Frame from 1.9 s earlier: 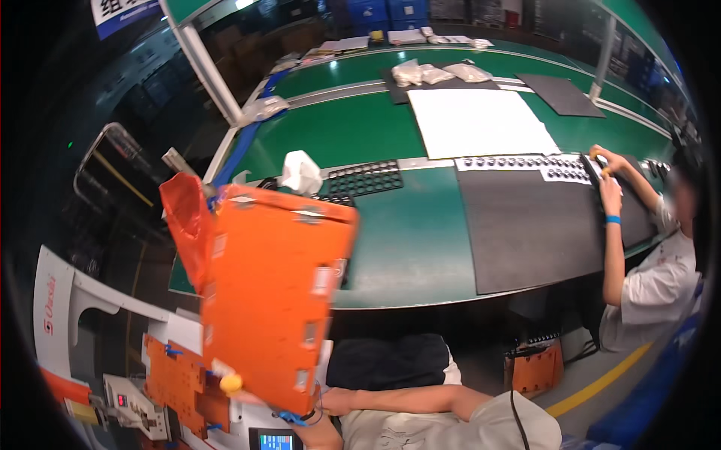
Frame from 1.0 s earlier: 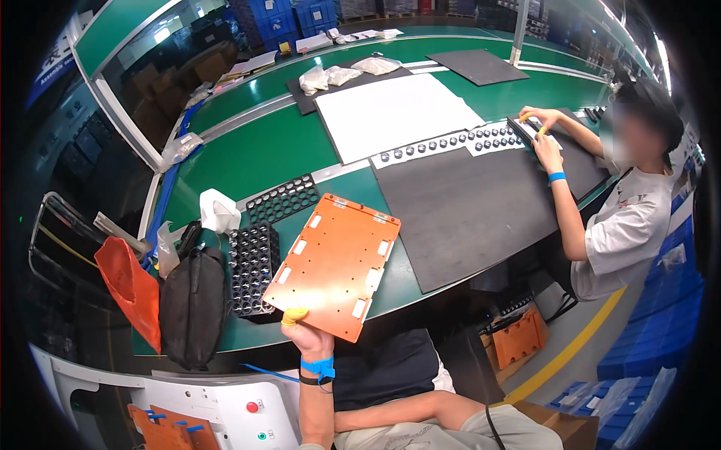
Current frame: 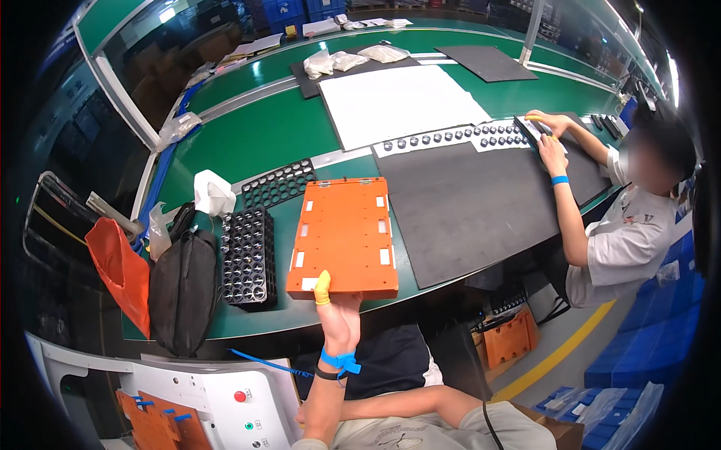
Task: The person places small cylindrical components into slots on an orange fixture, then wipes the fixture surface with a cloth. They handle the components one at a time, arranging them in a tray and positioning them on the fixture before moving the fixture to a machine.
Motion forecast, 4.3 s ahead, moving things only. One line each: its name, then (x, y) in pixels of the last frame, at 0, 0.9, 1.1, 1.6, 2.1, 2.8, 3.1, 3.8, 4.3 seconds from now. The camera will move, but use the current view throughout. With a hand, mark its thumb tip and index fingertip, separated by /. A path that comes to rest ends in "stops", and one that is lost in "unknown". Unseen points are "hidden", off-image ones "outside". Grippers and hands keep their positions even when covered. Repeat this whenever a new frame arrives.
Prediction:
orange hinged fixture: (342, 238) (357, 251) (356, 252) (359, 237) (359, 236) (350, 236) (350, 228) (342, 190) (341, 188)
left hand: (322, 275)/(332, 256) (334, 322)/(323, 305) (347, 323)/(324, 301) (351, 308)/(319, 294) (356, 308)/(321, 296) (347, 314)/(318, 302) stops
right hand: (314, 435)/(300, 427) (311, 427)/(302, 420) (315, 427)/(307, 419) (385, 405)/(380, 399) (514, 312)/(524, 303) (379, 290)/(359, 260) (373, 225)/(360, 197) (364, 145)/(366, 144) (380, 199)/(397, 203)

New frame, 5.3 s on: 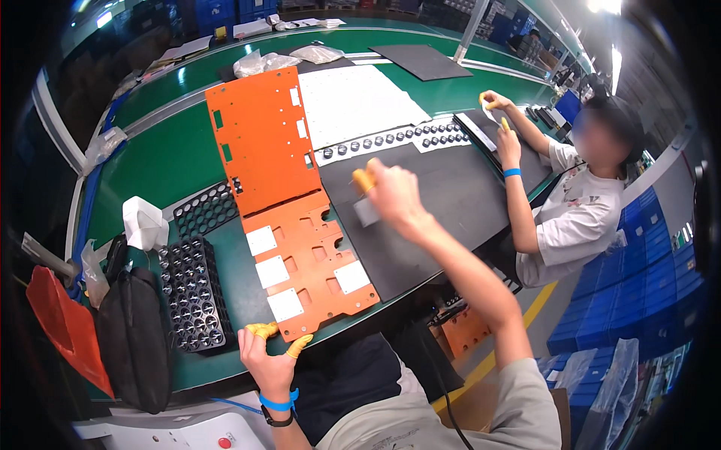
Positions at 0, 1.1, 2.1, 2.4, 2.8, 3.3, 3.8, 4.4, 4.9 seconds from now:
white square plate with black lens: (366, 211) (394, 209) (394, 209) (394, 209) (394, 209) (394, 209) (394, 209) (399, 185) (408, 175)
white square plate with black lens: hidden (421, 174) (420, 148) stops
right hand: (362, 176)/(373, 176) (428, 177)/(429, 168) (424, 151)/(422, 142) (420, 147)/(418, 130) (415, 144)/(404, 131) (414, 143)/(403, 134) (416, 169)/(418, 155) (413, 188)/(411, 178) (412, 176)/(416, 168)

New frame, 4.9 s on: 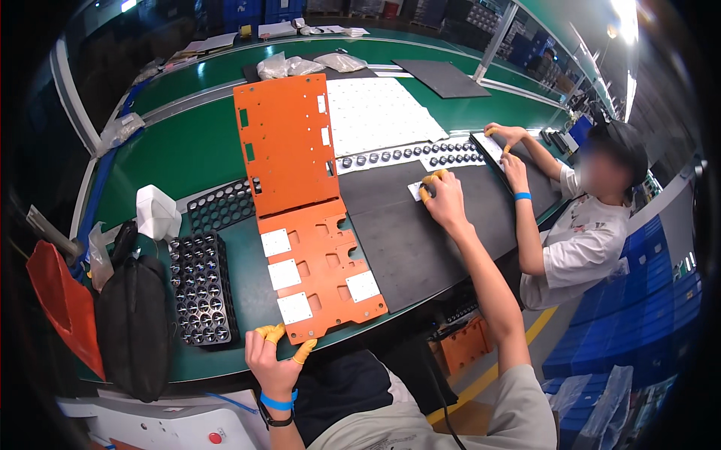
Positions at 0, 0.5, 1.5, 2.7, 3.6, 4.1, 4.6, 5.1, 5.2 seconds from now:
white square plate with black lens: (419, 190) (423, 169) (424, 163) stops
white square plate with black lens: (363, 286) (363, 286) (363, 286) (418, 217) (412, 169) stops
left hand: (316, 341)/(283, 331) (317, 342)/(282, 330) (304, 333)/(278, 332) (304, 316)/(275, 321) (300, 319)/(276, 323) (298, 320)/(274, 325) (296, 320)/(273, 325) (295, 316)/(273, 322) (290, 307)/(270, 314)
right hand: (423, 191)/(428, 184) (427, 169)/(429, 159) (408, 177)/(415, 183) (429, 222)/(432, 208) (415, 171)/(421, 162) stops

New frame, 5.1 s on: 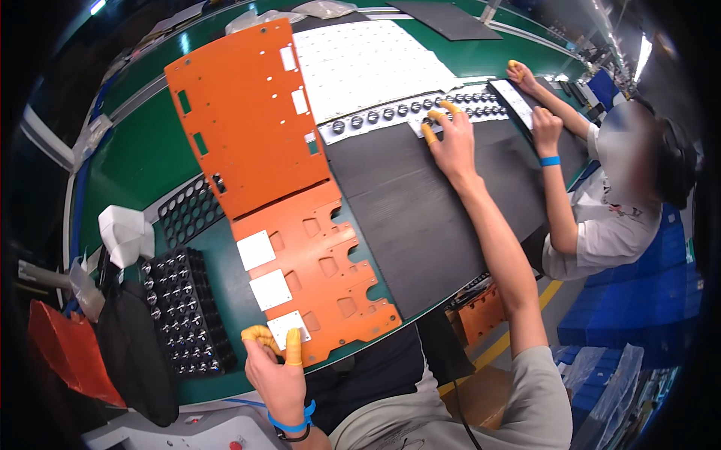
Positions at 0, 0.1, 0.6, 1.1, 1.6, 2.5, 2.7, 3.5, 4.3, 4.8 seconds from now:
white square plate with black lens: (288, 330) (291, 328) (291, 327) (291, 327) (299, 344) (341, 329) (345, 289) (412, 238) (422, 247) (412, 235)
white square plate with black lens: (270, 289) (270, 289) (270, 289) (270, 290) (274, 296) (340, 279) (346, 239) (414, 146) (410, 132) (410, 129)
left hand: (294, 329)/(270, 337) (286, 319)/(265, 329) (256, 300)/(251, 308) (253, 297)/(251, 303) (256, 299)/(260, 305) (314, 280)/(323, 277) (322, 242)/(338, 241) (396, 197)/(387, 198) (408, 205)/(399, 204) (393, 192)/(393, 197)
right hand: (426, 128)/(432, 114) (425, 127)/(432, 114) (423, 128)/(429, 115) (422, 127)/(428, 114) (425, 128)/(429, 116) (423, 134)/(425, 114) (411, 170)/(408, 156) (417, 150)/(421, 137) (409, 132)/(416, 120) (409, 130)/(418, 117)

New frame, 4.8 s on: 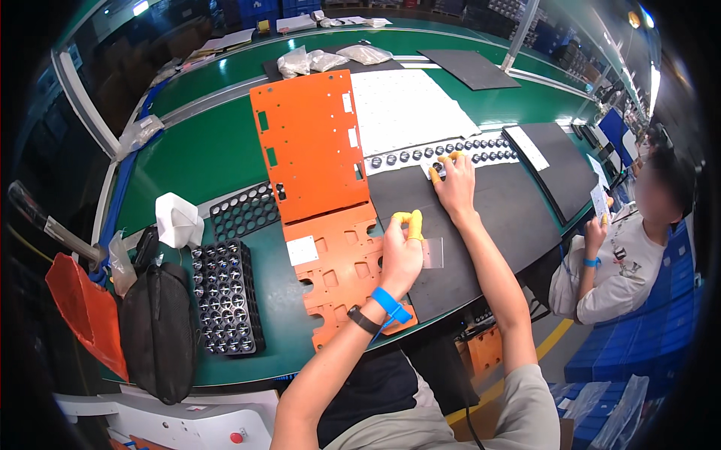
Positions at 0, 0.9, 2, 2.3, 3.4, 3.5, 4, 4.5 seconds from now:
white square plate with black lens: (431, 253) (398, 237) (409, 213) (431, 162) (426, 169) stops
white square plate with black lens: (302, 250) (302, 250) (302, 250) (302, 250) (302, 250) (302, 250) (351, 219) (397, 191)
left hand: (419, 217)/(418, 222) (394, 209)/(409, 211) (397, 208)/(406, 210) (431, 255)/(436, 246) (441, 257)/(437, 252) (440, 258)/(438, 252) (442, 257)/(435, 251) (436, 259)/(432, 254)
right hand: (434, 170)/(442, 159) (432, 171)/(438, 156) (416, 223)/(420, 206) (430, 169)/(431, 154) (427, 167)/(427, 154) (412, 169)/(412, 156) (299, 262)/(310, 258) (408, 192)/(408, 197)

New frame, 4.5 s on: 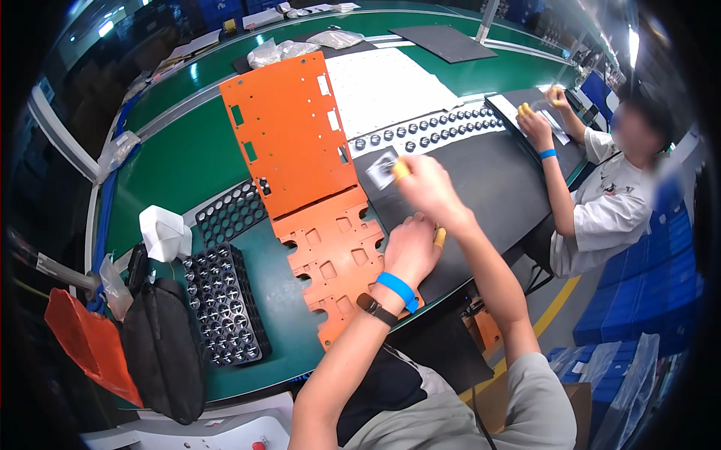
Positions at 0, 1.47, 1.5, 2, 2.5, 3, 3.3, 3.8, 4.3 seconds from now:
white square plate with black lens: (384, 170) (394, 153) stops
left hand: (434, 236)/(429, 232) (438, 233)/(429, 229) (438, 233)/(429, 229) (436, 235)/(428, 229) (438, 234)/(428, 231) (437, 243)/(426, 229) (427, 215)/(415, 214) (422, 206)/(413, 207) (425, 211)/(417, 211)
right hand: (397, 170)/(397, 176) (397, 156)/(399, 143) (397, 156)/(399, 143) (397, 156)/(399, 143) (393, 152)/(395, 136) (388, 147)/(394, 124) (396, 141)/(405, 118) (372, 127)/(381, 103) (303, 129)/(327, 114)

